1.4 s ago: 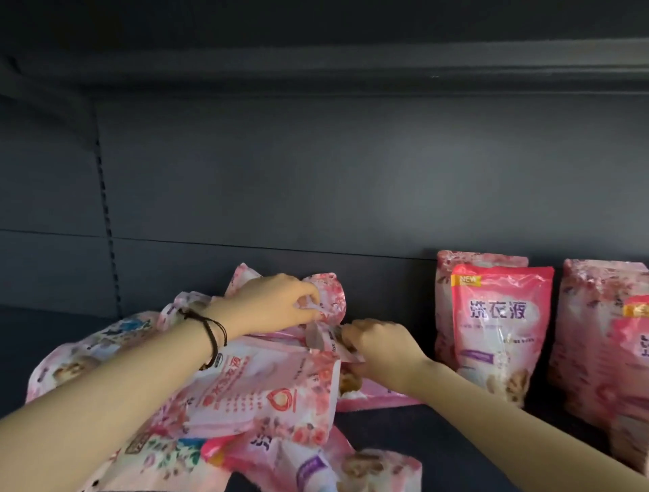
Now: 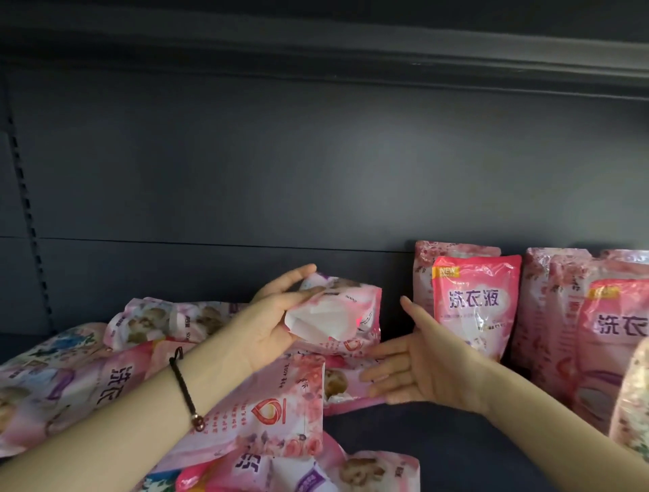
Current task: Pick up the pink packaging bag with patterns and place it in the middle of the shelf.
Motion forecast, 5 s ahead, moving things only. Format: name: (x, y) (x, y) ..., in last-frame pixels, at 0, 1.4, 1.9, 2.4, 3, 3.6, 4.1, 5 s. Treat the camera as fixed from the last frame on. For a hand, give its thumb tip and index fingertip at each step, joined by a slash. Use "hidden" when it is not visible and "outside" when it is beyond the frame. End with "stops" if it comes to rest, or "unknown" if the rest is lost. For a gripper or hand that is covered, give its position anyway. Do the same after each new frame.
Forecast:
pink baby-print detergent pouch: (340, 317) (559, 380) outside outside outside stops
pale pink rose-print detergent pouch: hidden (390, 345) (390, 345) (390, 345) (390, 345) (313, 327) (317, 325) (341, 267)
left hand: (322, 296)/(322, 269) (603, 316)/(583, 307) outside outside (421, 352)/(388, 326) (296, 295)/(286, 273) (290, 299)/(291, 275) (318, 233)/(318, 238)
right hand: (397, 300)/(364, 363) outside outside outside (544, 381)/(520, 354) (325, 311)/(317, 290) (299, 302)/(297, 280) (356, 235)/(356, 245)

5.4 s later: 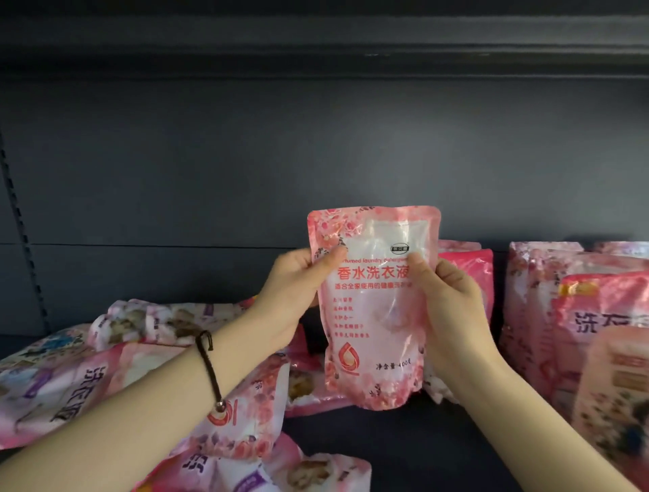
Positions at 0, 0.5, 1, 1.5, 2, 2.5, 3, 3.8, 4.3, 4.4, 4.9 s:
pale pink rose-print detergent pouch: (375, 304) (466, 353) (457, 342) stops
pink baby-print detergent pouch: (314, 391) (314, 391) (314, 391) (314, 391) (357, 384) (336, 357) (336, 348) (320, 307) (362, 311) (391, 320) (496, 383)
left hand: (343, 251)/(351, 263) (433, 294)/(442, 314) (346, 333)/(339, 328) (294, 339)/(298, 326) (310, 348)/(317, 334) (313, 327)/(318, 301) (325, 322)/(331, 316) (291, 284)/(298, 272) (313, 247)/(321, 244) (345, 252)/(349, 251) (467, 333)/(457, 325)
right hand: (410, 256)/(395, 263) (502, 305)/(496, 310) (431, 277)/(422, 261) (328, 349)/(346, 351) (319, 356)/(378, 338) (332, 312)/(343, 284) (303, 293)/(310, 258) (350, 245)/(336, 259) (423, 218)/(400, 230) (460, 226)/(434, 243) (557, 293)/(554, 310)

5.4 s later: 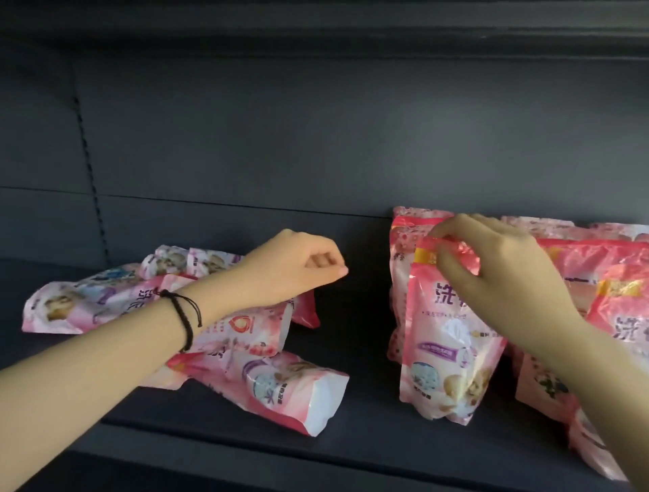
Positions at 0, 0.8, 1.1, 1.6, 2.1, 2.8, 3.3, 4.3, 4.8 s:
pink baby-print detergent pouch: (213, 263) (213, 263) (234, 268) (206, 235) (179, 218) (214, 196) (427, 302) (471, 338) (470, 343)
left hand: (348, 269)/(346, 273) (222, 245)/(225, 241) (237, 251)/(242, 246) (242, 224)/(248, 215) (206, 199)/(210, 197) (229, 148)/(243, 155) (382, 216)/(395, 224) (435, 280)/(442, 291) (448, 268)/(429, 274)
right hand: (442, 248)/(434, 241) (266, 264)/(294, 272) (273, 266)/(298, 283) (260, 217)/(267, 222) (237, 203)/(261, 199) (282, 190)/(282, 186) (471, 268)/(457, 272) (513, 311)/(497, 337) (517, 252)/(508, 241)

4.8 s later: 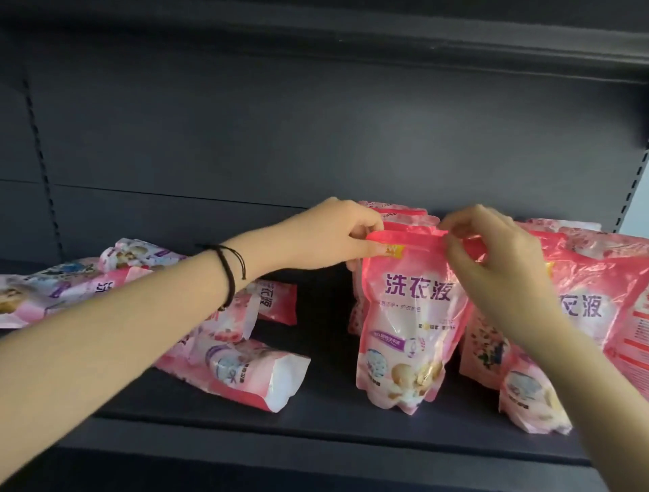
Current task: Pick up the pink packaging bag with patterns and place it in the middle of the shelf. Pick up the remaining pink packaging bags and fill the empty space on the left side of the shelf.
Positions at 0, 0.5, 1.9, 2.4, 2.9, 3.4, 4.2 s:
pink baby-print detergent pouch: (262, 301) (262, 301) (242, 247) (285, 230) (292, 250) (280, 202) (280, 202)
pale pink rose-print detergent pouch: (218, 320) (218, 320) (218, 320) (218, 320) (218, 320) (218, 320) (174, 296)
left hand: (392, 251)/(377, 257) (251, 254)/(245, 252) (255, 218)/(257, 224) (273, 202)/(278, 205) (279, 224)/(283, 228) (220, 261)/(224, 257) (164, 250)/(157, 253)
right hand: (449, 237)/(442, 228) (283, 240)/(285, 231) (283, 204)/(289, 202) (311, 217)/(307, 223) (323, 247)/(321, 237) (225, 256)/(223, 239) (172, 275)/(186, 282)

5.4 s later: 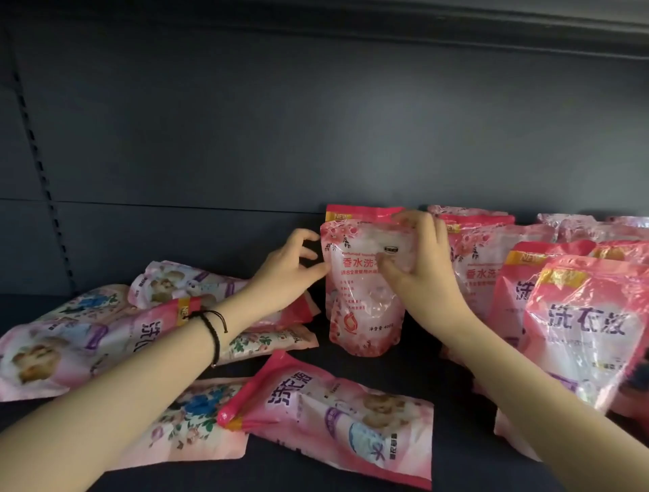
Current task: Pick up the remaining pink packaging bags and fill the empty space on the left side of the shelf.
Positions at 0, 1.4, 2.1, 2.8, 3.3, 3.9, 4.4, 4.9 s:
pale pink rose-print detergent pouch: (367, 286) (318, 255) stops
pink baby-print detergent pouch: (333, 418) (347, 412) (382, 315) (383, 300) stops
pink baby-print detergent pouch: (208, 289) (208, 289) (208, 289) (208, 289) (208, 289) (244, 305) (219, 269) (201, 238)
left hand: (331, 261)/(322, 239) (293, 365)/(268, 350) (366, 245)/(358, 250) (324, 260)/(317, 268) (217, 300)/(211, 283) (234, 279)/(237, 268) (229, 254)/(237, 253) (196, 216)/(201, 217)
right hand: (378, 256)/(394, 217) (304, 376)/(317, 368) (394, 281)/(400, 274) (392, 269)/(386, 242) (249, 309)/(249, 288) (269, 281)/(289, 290) (260, 218)/(256, 221) (239, 210)/(270, 193)

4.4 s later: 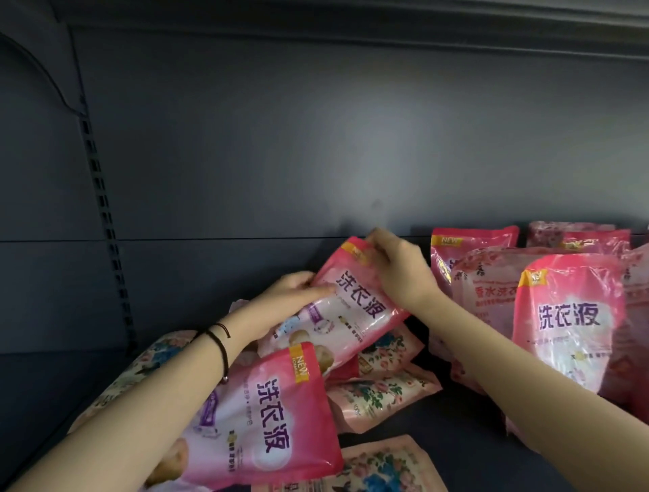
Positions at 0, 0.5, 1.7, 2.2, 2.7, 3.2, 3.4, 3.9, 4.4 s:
pink baby-print detergent pouch: (333, 309) (335, 279) (640, 422) (624, 406) stops
pink baby-print detergent pouch: hidden (344, 365) (344, 365) (344, 365) (274, 348) (279, 339) (244, 344) (221, 361) (221, 361)
peach pouch with blue flowers: (383, 352) (383, 352) (383, 352) (383, 352) (383, 352) (383, 352) (376, 368) (367, 371) (370, 369)
left hand: (338, 290)/(334, 287) (320, 252)/(320, 252) (618, 345)/(615, 315) (372, 333)/(357, 324) (308, 335)/(307, 321) (336, 357)/(350, 337) (304, 348)/(332, 349) (328, 369)/(333, 348) (335, 368)/(334, 350)
right hand: (369, 247)/(364, 250) (382, 244)/(401, 221) outside (516, 343)/(475, 320) (332, 348)/(339, 321) (351, 360)/(363, 332) (351, 370)/(359, 344) (340, 378)/(349, 355) (337, 346)/(343, 344)

